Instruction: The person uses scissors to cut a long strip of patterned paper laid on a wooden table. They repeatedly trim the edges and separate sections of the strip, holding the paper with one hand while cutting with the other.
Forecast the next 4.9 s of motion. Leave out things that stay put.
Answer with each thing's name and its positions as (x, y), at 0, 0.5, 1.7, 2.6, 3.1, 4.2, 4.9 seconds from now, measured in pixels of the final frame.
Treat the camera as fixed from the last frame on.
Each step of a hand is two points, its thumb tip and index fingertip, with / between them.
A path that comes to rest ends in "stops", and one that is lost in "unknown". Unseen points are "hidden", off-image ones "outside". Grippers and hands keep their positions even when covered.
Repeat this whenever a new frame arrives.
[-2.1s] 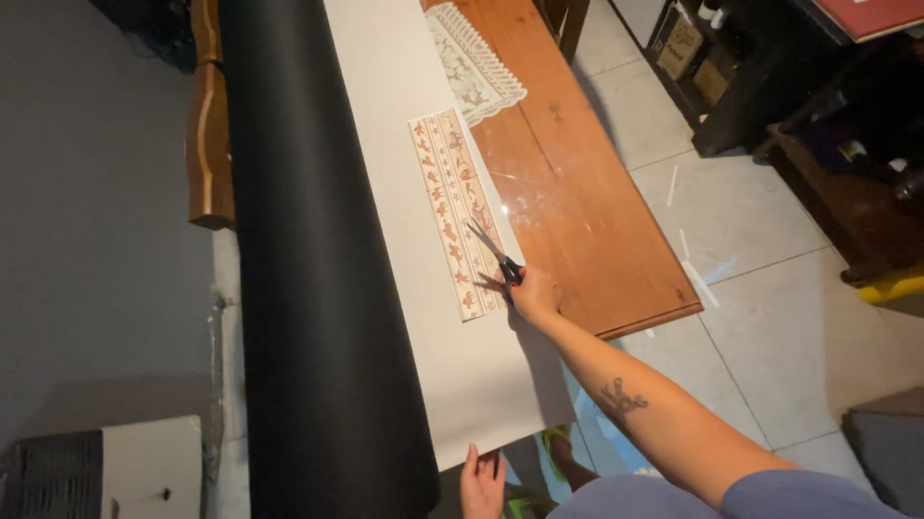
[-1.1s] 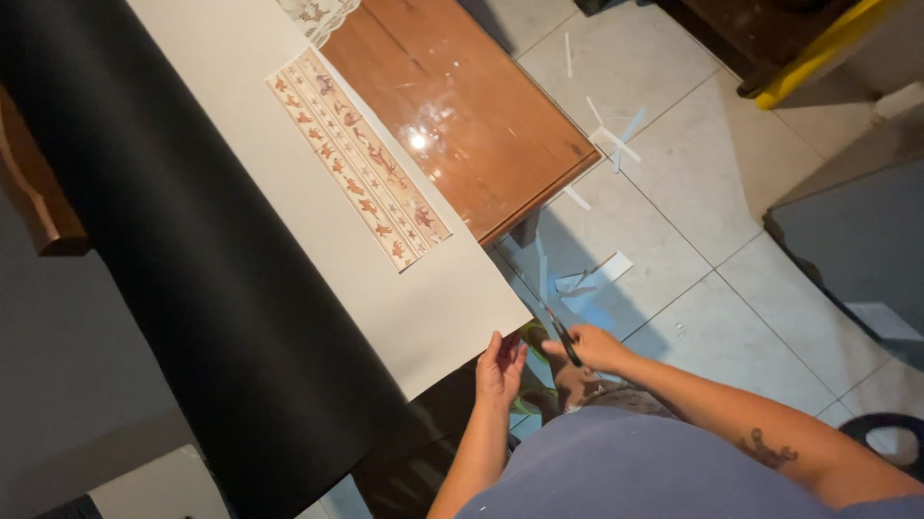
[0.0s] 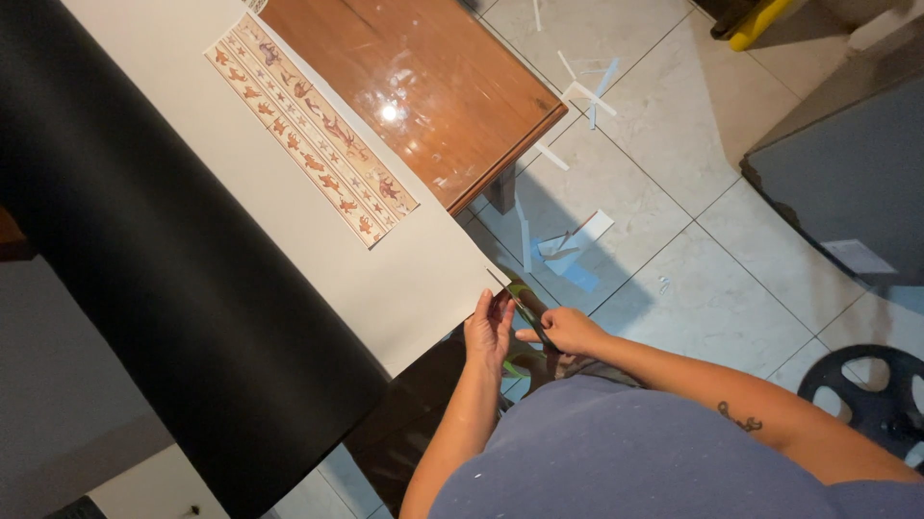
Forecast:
black-handled scissors: (523, 308) (520, 309) (509, 298) (487, 272) (476, 262) (468, 250) (453, 235)
rolled black sheet with white backing: (238, 195) (237, 195) (231, 189) (220, 169) (221, 169) (221, 172) (211, 161)
right hand: (527, 337)/(553, 342) (523, 333)/(551, 336) (509, 319)/(527, 326) (473, 301)/(513, 311) (476, 284)/(508, 292) (456, 270)/(498, 277) (433, 253)/(478, 269)

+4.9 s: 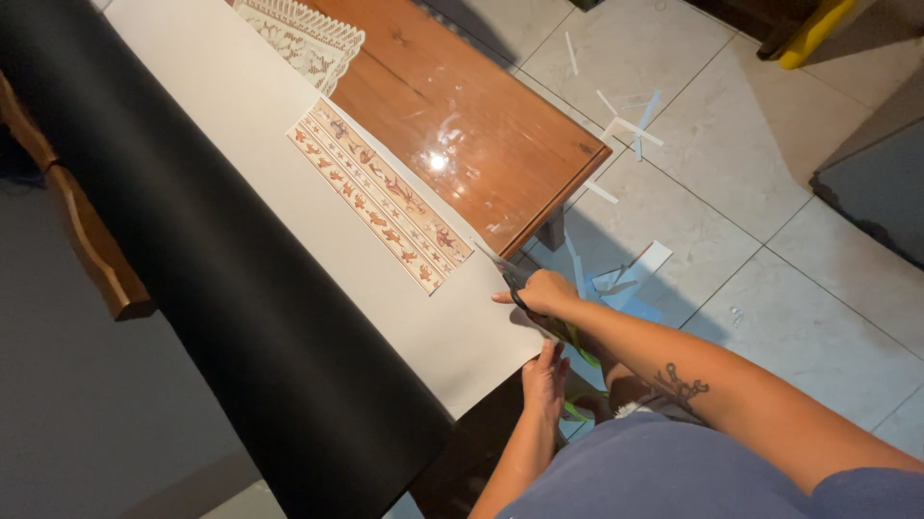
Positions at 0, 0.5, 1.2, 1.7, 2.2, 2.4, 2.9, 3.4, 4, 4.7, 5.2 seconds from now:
black-handled scissors: (507, 278) (503, 271) (500, 264) (498, 258) (492, 246) (488, 244) (482, 240) (473, 231) (464, 228) (460, 229) (451, 220)
patterned paper strip: (380, 195) (380, 195) (380, 195) (372, 183) (374, 180) (375, 180) (375, 183) (375, 181) (375, 184) (374, 185) (367, 172)
rolled black sheet with white backing: (296, 226) (295, 224) (293, 209) (296, 202) (286, 181) (282, 169) (278, 168) (277, 165) (273, 164) (272, 162) (264, 145)
left hand: (552, 336)/(551, 338) (553, 336)/(549, 334) (538, 349)/(555, 364) (460, 250)/(439, 231) (463, 254)/(441, 233) (462, 255)/(439, 234) (463, 257)/(437, 235) (462, 257)/(437, 236) (462, 260)/(436, 236) (498, 276)/(490, 244) (498, 260)/(490, 244)
right hand: (488, 296)/(532, 310) (486, 287)/(528, 307) (488, 285)/(526, 308) (502, 280)/(514, 296) (505, 272)/(519, 277) (498, 266)/(513, 272) (496, 264)/(507, 268) (483, 255)/(498, 256) (479, 247)/(488, 259) (459, 242)/(484, 249) (455, 213)/(473, 238)

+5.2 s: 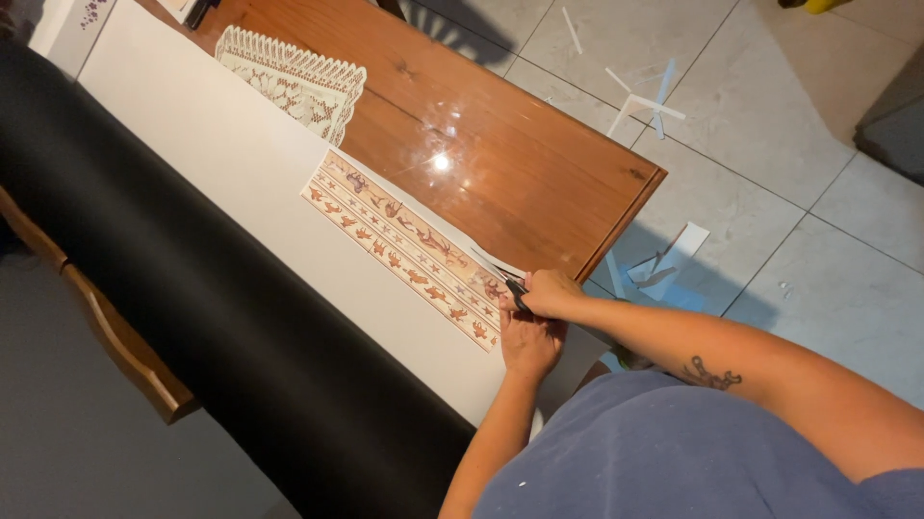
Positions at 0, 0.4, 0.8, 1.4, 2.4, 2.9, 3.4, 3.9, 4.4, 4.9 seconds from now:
black-handled scissors: (508, 284) (501, 279) (495, 271) (479, 263) (469, 250) (459, 243) (447, 236) (446, 233) (435, 229) (427, 219)
patterned paper strip: (409, 245) (407, 246) (408, 247) (404, 246) (400, 245) (396, 244) (396, 244) (392, 245) (381, 243) (380, 233)
rolled black sheet with white backing: (303, 252) (302, 252) (301, 252) (292, 249) (288, 244) (286, 244) (288, 239) (286, 243) (274, 240) (275, 225)
left hand: (563, 317)/(548, 295) (567, 331)/(545, 302) (567, 320)/(543, 296) (569, 321)/(537, 315) (569, 324)/(542, 297) (571, 320)/(543, 286) (571, 319)/(543, 287) (537, 291)/(519, 286) (513, 276)/(505, 273) (513, 274)/(503, 257)
right hand: (514, 280)/(533, 298) (508, 295)/(523, 298) (504, 295)/(518, 290) (481, 290)/(499, 281) (474, 272)/(489, 268) (466, 264)/(479, 263) (451, 256)/(468, 252) (441, 259)/(466, 261) (439, 248)/(457, 244) (430, 238)/(447, 236)

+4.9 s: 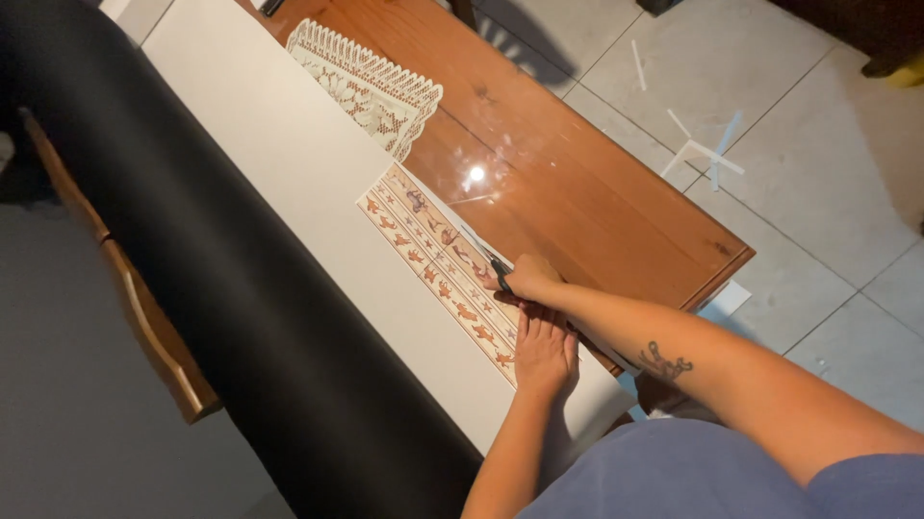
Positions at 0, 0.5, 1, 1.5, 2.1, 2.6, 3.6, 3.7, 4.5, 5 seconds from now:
black-handled scissors: (495, 264) (491, 255) (482, 250) (472, 242) (465, 238) (458, 231) (441, 214) (435, 210) (430, 204) (424, 194)
right hand: (498, 286)/(512, 283) (492, 276)/(505, 284) (471, 272)/(498, 278) (452, 265)/(486, 268) (463, 261)/(477, 258) (460, 248)/(474, 247) (427, 230)/(448, 243) (418, 226)/(441, 240) (413, 220)/(442, 232) (403, 209)/(432, 217)

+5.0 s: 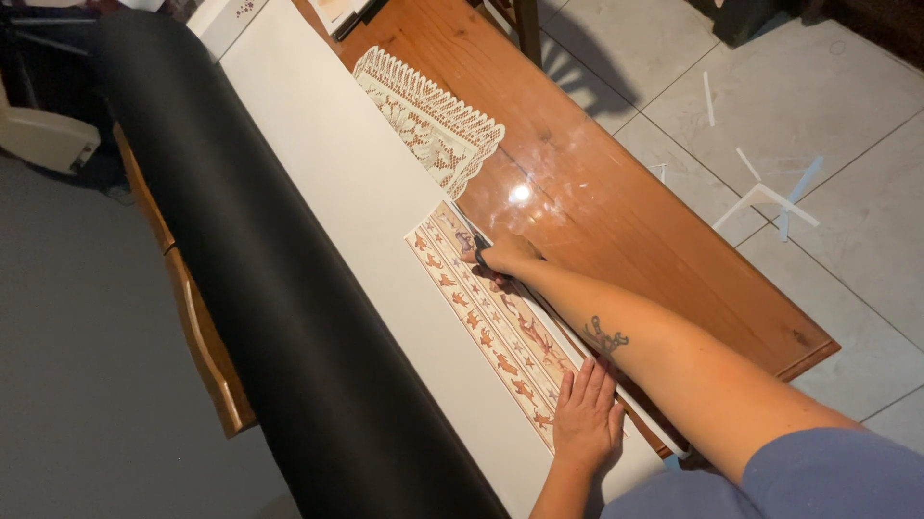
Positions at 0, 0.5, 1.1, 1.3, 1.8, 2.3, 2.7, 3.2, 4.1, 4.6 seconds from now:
black-handled scissors: (479, 242) (488, 222) (624, 278) (897, 195) outside (706, 419) (586, 392) (567, 379) (634, 413) (629, 415)
patterned paper strip: (489, 321) (489, 320) (497, 319) (499, 329) (509, 343) (509, 343) (500, 353) (493, 345) (521, 378) (526, 372)
rolled black sheet with white backing: (388, 281) (389, 278) (394, 295) (393, 317) (415, 346) (433, 350) (434, 379) (428, 385) (432, 384) (429, 375)
thin white offcut strip: (580, 347) (579, 340) (691, 354) (882, 298) (833, 246) (843, 230) stops
left hand: (622, 405)/(613, 371) (621, 404)/(613, 365) (631, 410)/(607, 369) (632, 417)/(608, 373) (661, 509)/outside (617, 506)/(616, 496) outside outside (585, 481)/(596, 478) (585, 476)/(599, 474)
right hand: (457, 255)/(486, 266) (473, 239)/(495, 242) (674, 294)/(674, 282) outside (906, 272)/outside (691, 447)/(709, 437) (609, 420)/(620, 406) (595, 404)/(602, 388) (637, 460)/(657, 446) (629, 459)/(653, 441)

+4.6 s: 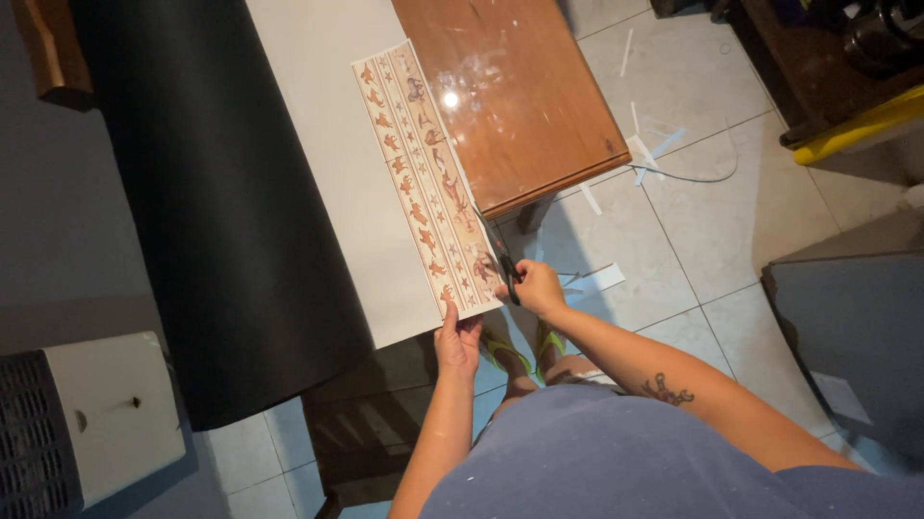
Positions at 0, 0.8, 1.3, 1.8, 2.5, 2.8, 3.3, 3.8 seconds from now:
black-handled scissors: (502, 258) (516, 256) (519, 256) (509, 255) (512, 253) (508, 257) (509, 251) (512, 371)
rolled black sheet with white backing: (328, 166) (328, 167) (330, 167) (328, 172) (334, 181) (335, 185) (330, 180) (341, 194)
left hand: (451, 294)/(462, 299) (446, 296)/(459, 301) (446, 297)/(457, 302) (442, 299)/(454, 307) (439, 303)/(441, 317) (437, 304)/(438, 316) (438, 307)/(437, 318) (424, 314)/(429, 318)
right hand: (491, 292)/(515, 285) (497, 283)/(512, 279) (502, 282)/(515, 275) (493, 285)/(506, 276) (497, 287)/(509, 275) (496, 289)/(508, 277) (494, 284)/(507, 273) (500, 390)/(512, 381)

